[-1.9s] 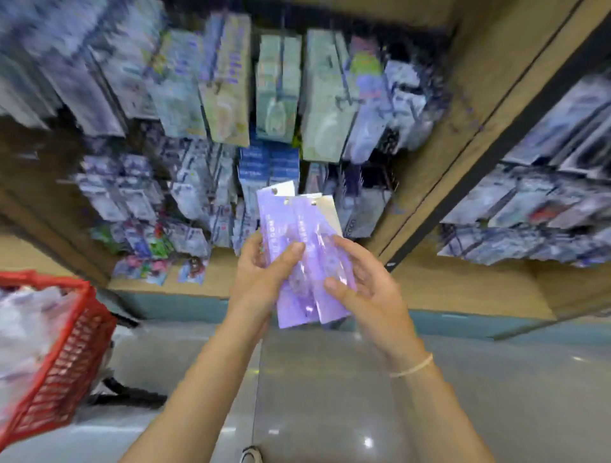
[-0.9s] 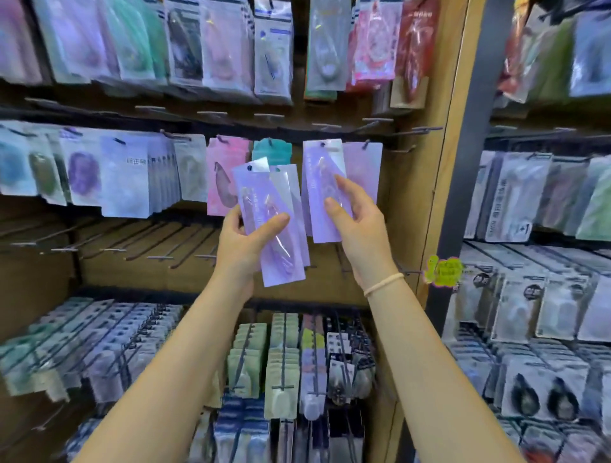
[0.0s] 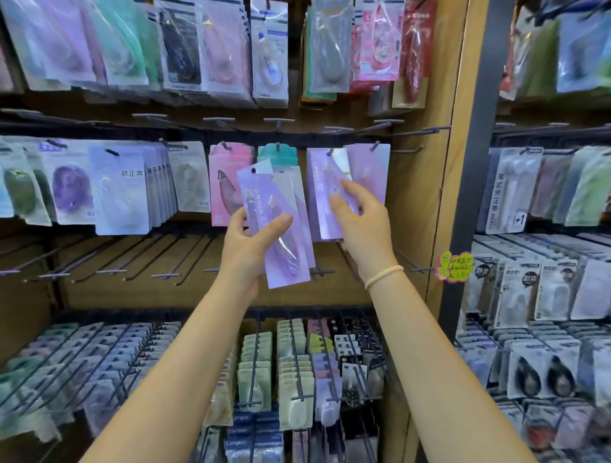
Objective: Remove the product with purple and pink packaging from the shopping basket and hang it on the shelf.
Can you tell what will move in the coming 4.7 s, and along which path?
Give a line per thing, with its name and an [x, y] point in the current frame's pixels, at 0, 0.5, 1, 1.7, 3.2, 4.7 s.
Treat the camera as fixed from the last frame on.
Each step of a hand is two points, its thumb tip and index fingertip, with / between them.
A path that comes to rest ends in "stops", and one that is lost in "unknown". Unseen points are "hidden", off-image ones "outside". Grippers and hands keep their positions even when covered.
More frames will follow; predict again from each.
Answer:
purple correction tape pack: [273, 225] [267, 242] [300, 241] [336, 195] [329, 157] hidden
purple correction tape pack: hidden hidden hidden [275, 228] [326, 215] hidden
purple correction tape pack: hidden hidden hidden [305, 232] [299, 245] [336, 197]
left hand: [292, 219]/[270, 205] [286, 235]/[265, 223] [297, 240]/[283, 230] [292, 235]/[280, 219] [305, 241]/[293, 206] [345, 198]/[321, 186]
right hand: [335, 192]/[342, 176] [335, 230]/[334, 210] [298, 268]/[314, 248] [340, 209]/[350, 207] [326, 230]/[331, 227] [339, 218]/[343, 193]

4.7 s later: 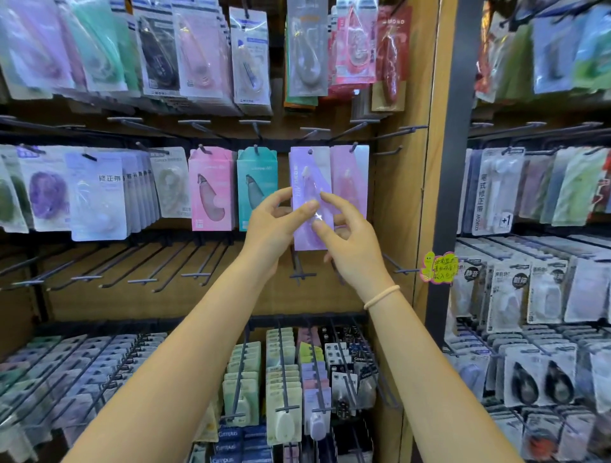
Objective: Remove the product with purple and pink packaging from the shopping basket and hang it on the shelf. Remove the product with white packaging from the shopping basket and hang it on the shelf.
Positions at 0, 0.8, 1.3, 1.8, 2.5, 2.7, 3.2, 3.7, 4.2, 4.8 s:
purple correction tape pack: [311, 197] [305, 193] [307, 211] stops
left hand: [322, 198]/[301, 188] [301, 212]/[292, 180] [256, 297]/[251, 284] outside outside outside outside outside outside outside
right hand: [317, 218]/[321, 194] [308, 221]/[314, 192] [288, 305]/[284, 297] outside outside outside outside outside outside outside

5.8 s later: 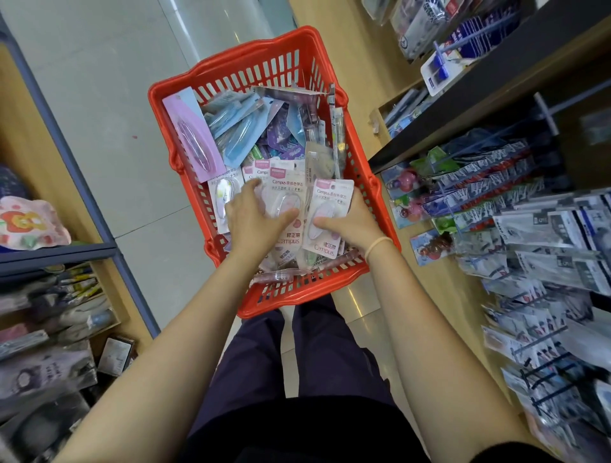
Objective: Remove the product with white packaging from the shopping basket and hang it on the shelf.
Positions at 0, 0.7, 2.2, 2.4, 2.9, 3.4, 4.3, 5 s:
white and pink Campus refill pack: [327, 218] [311, 208] hidden hidden hidden hidden hidden hidden
left hand: [295, 209]/[256, 180] [259, 204]/[257, 186] unknown
right hand: [315, 221]/[335, 189] [314, 205]/[320, 170] unknown

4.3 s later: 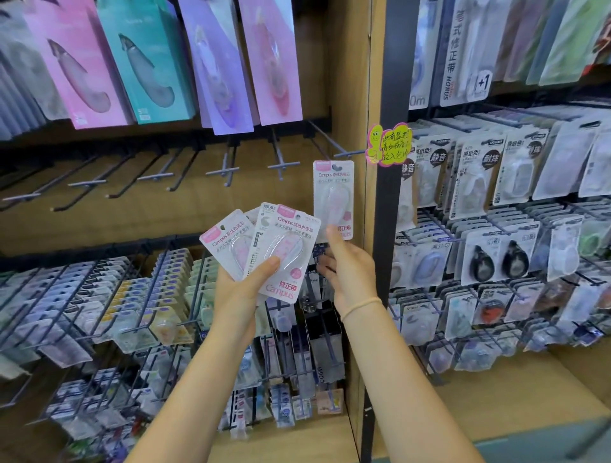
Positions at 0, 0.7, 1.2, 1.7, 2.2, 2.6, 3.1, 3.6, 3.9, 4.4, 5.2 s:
white and pink Campus refill pack: [333, 200] [318, 182] [318, 182] hidden hidden hidden hidden hidden hidden hidden hidden
white and pink Campus refill pack: [285, 252] [322, 250] [335, 210] [336, 206] [325, 194] stops
white Campus pack with purple tab: [260, 234] [283, 250] [285, 243] [282, 252] [289, 257] [317, 255] [291, 261] [297, 250] [287, 227] [275, 212] [278, 192]
white and pink Campus refill pack: [232, 244] [242, 243] [236, 236] [234, 244] [242, 248] [256, 256] [266, 263] [258, 257] [239, 262] [232, 264] [340, 212]
white and pink Campus refill pack: hidden [265, 215] [259, 208] [256, 216] [268, 221] [281, 226] [268, 220] [253, 213] [256, 229] [247, 232] [273, 243]
left hand: [282, 260]/[257, 234] [275, 253]/[263, 232] [270, 245]/[257, 224] [269, 252]/[255, 231] [279, 260]/[264, 237] [274, 247]/[264, 232] [287, 255]/[281, 236] [285, 248]/[270, 228] [255, 251]/[243, 234] [224, 255]/[226, 238] [273, 246]/[259, 223]
right hand: [325, 229]/[323, 241] [324, 249]/[329, 235] [336, 211]/[335, 203] [331, 232]/[332, 231] [300, 251]/[302, 257] [318, 252]/[332, 244] [300, 259]/[286, 248] [305, 255]/[311, 254] [297, 236]/[304, 231] [288, 216]/[296, 225] [336, 226]/[337, 225]

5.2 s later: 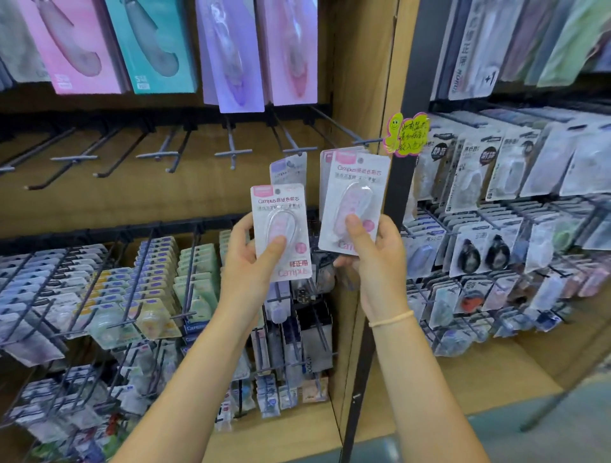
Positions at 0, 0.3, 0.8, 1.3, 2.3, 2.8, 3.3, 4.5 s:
white and pink Campus refill pack: [353, 202] [348, 196] [351, 194] [345, 187] hidden hidden hidden hidden
white and pink Campus refill pack: [282, 232] [283, 228] [280, 233] [292, 230] [355, 197] [350, 195] [338, 185] hidden
left hand: [282, 236]/[266, 211] [284, 233]/[268, 207] [281, 240]/[276, 225] [291, 238]/[290, 233] [344, 214]/[330, 177] [339, 209]/[333, 180] [326, 207]/[321, 173] outside
right hand: [349, 216]/[351, 215] [348, 206]/[346, 213] [353, 203]/[352, 212] [334, 227]/[328, 247] [360, 207]/[380, 187] [356, 207]/[368, 183] [342, 209]/[354, 182] outside

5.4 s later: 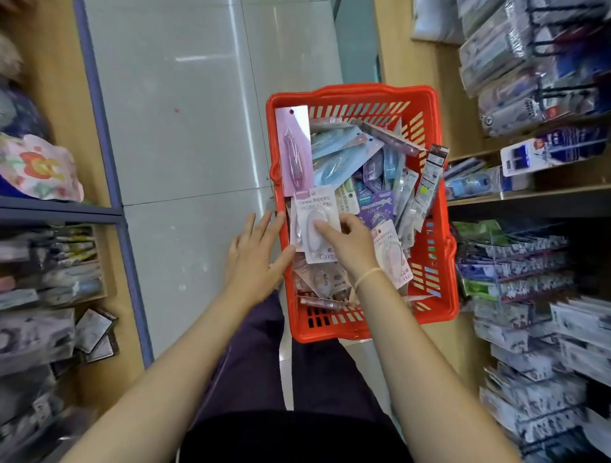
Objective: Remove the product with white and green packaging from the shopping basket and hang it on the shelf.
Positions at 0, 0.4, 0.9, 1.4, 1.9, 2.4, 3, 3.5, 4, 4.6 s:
white and pink Campus refill pack: [320, 224] [331, 237] [369, 261] [324, 250] [314, 232] [306, 217] hidden hidden hidden hidden
white and pink Campus refill pack: [390, 254] [390, 254] [390, 254] [383, 263] [334, 257] [321, 246] [360, 225] hidden hidden hidden
white Campus pack with green motif: hidden hidden hidden hidden [377, 251] [363, 250] [471, 266] hidden hidden hidden
left hand: [291, 244]/[278, 210] [299, 242]/[281, 210] [380, 269]/[365, 239] [335, 250]/[323, 234] [356, 260]/[333, 237] [341, 243]/[328, 223] [396, 219]/[378, 195] unknown
right hand: [315, 222]/[321, 223] [330, 234]/[338, 230] [391, 255]/[380, 249] [384, 262]/[390, 257] [380, 257]/[373, 258] [361, 237]/[370, 246] [487, 243]/[481, 234] unknown

